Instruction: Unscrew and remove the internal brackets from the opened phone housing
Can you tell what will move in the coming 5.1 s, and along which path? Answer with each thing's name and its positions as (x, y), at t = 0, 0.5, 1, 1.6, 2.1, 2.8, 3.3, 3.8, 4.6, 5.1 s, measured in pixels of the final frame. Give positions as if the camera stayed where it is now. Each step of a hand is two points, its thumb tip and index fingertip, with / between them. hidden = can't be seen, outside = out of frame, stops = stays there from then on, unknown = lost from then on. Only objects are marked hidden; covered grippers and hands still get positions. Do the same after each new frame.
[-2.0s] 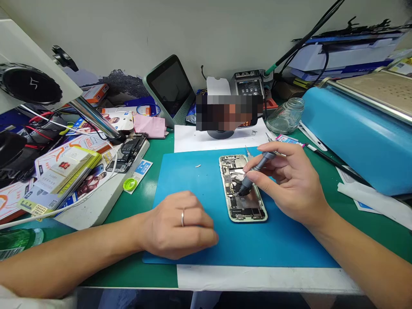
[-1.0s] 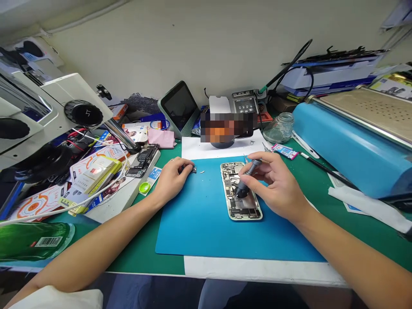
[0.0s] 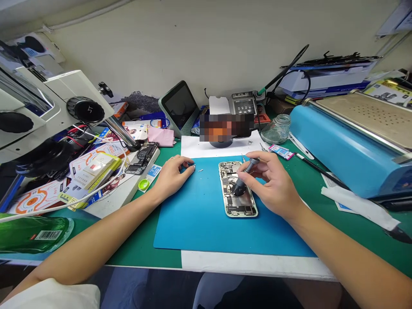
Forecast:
dark gray precision screwdriver: (247, 173) (246, 172) (248, 162) (249, 166) (247, 166) (246, 167) (254, 167) (256, 170) (276, 167) (262, 158)
left hand: (195, 167)/(192, 163) (193, 164)/(194, 163) (240, 292)/(249, 236) (230, 292)/(247, 241) (232, 292)/(248, 242) (233, 293)/(247, 242) (228, 259)/(248, 243) (226, 258)/(247, 243) (226, 257)/(247, 242) (226, 261)/(247, 243)
right hand: (239, 173)/(245, 158) (241, 171)/(246, 155) (246, 161)/(255, 147) (246, 166)/(253, 151) (245, 168)/(251, 152) (244, 169)/(250, 152) (247, 176)/(263, 153) (246, 173)/(260, 168) (263, 162)/(271, 153) (261, 161)/(258, 164)

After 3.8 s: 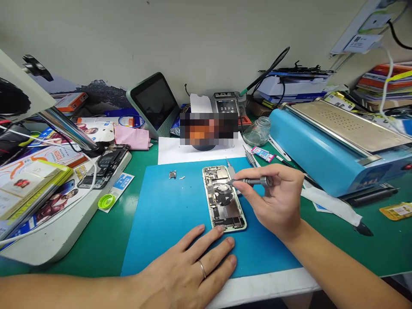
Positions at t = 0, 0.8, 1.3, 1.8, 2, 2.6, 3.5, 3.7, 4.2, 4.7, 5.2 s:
dark gray precision screwdriver: (250, 181) (271, 176) (254, 164) (248, 166) stops
silver-gray precision screwdriver: (232, 173) (232, 173) (232, 173) (232, 173) (232, 173) (236, 178) (262, 170) (264, 170) (264, 171) (277, 179) (257, 199)
left hand: (213, 283)/(236, 259) (213, 280)/(235, 258) (213, 287)/(236, 259) (216, 296)/(238, 260) (214, 286)/(236, 260) (214, 281)/(235, 261) (216, 286)/(237, 261) (217, 287)/(238, 262) (217, 291)/(237, 261) (214, 287)/(236, 260) (214, 290)/(237, 259)
right hand: (233, 181)/(250, 175) (252, 169)/(260, 157) (249, 166)/(245, 169) (245, 182)/(234, 176) (247, 185)/(234, 177) (246, 192)/(238, 195) (251, 173)/(244, 165) (249, 175)/(247, 162) (248, 177)/(247, 164) (270, 173)/(263, 156) (262, 187)/(257, 172)

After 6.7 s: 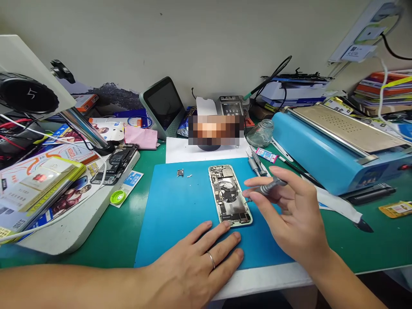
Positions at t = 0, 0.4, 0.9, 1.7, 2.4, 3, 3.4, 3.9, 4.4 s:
silver-gray precision screwdriver: (265, 187) (266, 196) (253, 200) (248, 201) (244, 206) (242, 209) (246, 205) (244, 207) (242, 208)
right hand: (252, 195)/(267, 168) (252, 199)/(269, 178) (243, 205)/(254, 183) (239, 205)/(246, 185) (242, 208)/(244, 189) (240, 211)/(238, 199) (239, 209)/(248, 186) (239, 209)/(242, 190) (238, 210)/(239, 189)

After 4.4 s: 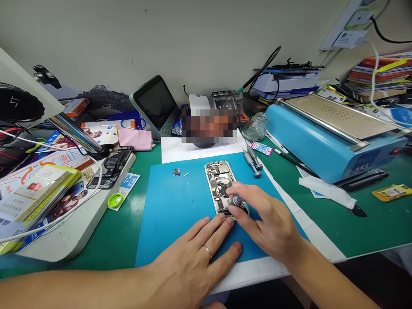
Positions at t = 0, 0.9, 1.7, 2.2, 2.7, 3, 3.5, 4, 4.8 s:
silver-gray precision screwdriver: (236, 202) (240, 197) (239, 194) (239, 195) (239, 196) (245, 192) (249, 184) (256, 177) (252, 179)
right hand: (234, 204)/(231, 184) (238, 202)/(241, 187) (240, 200)/(244, 177) (235, 204)/(237, 186) (236, 202)/(239, 184) (239, 200)/(245, 179) (244, 186)/(259, 164) (248, 171)/(264, 159) (244, 174)/(255, 162)

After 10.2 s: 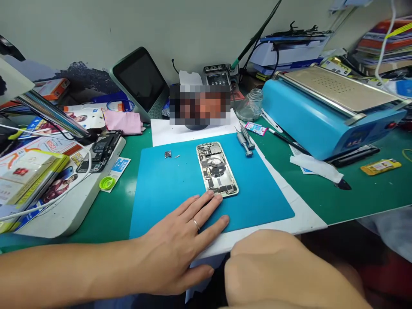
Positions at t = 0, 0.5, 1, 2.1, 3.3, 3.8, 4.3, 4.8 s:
silver-gray precision screwdriver: hidden hidden (301, 229) (256, 166) (250, 169) stops
left hand: (212, 276)/(230, 223) (212, 276)/(230, 221) (207, 267)/(230, 222) (204, 262)/(229, 221) unknown

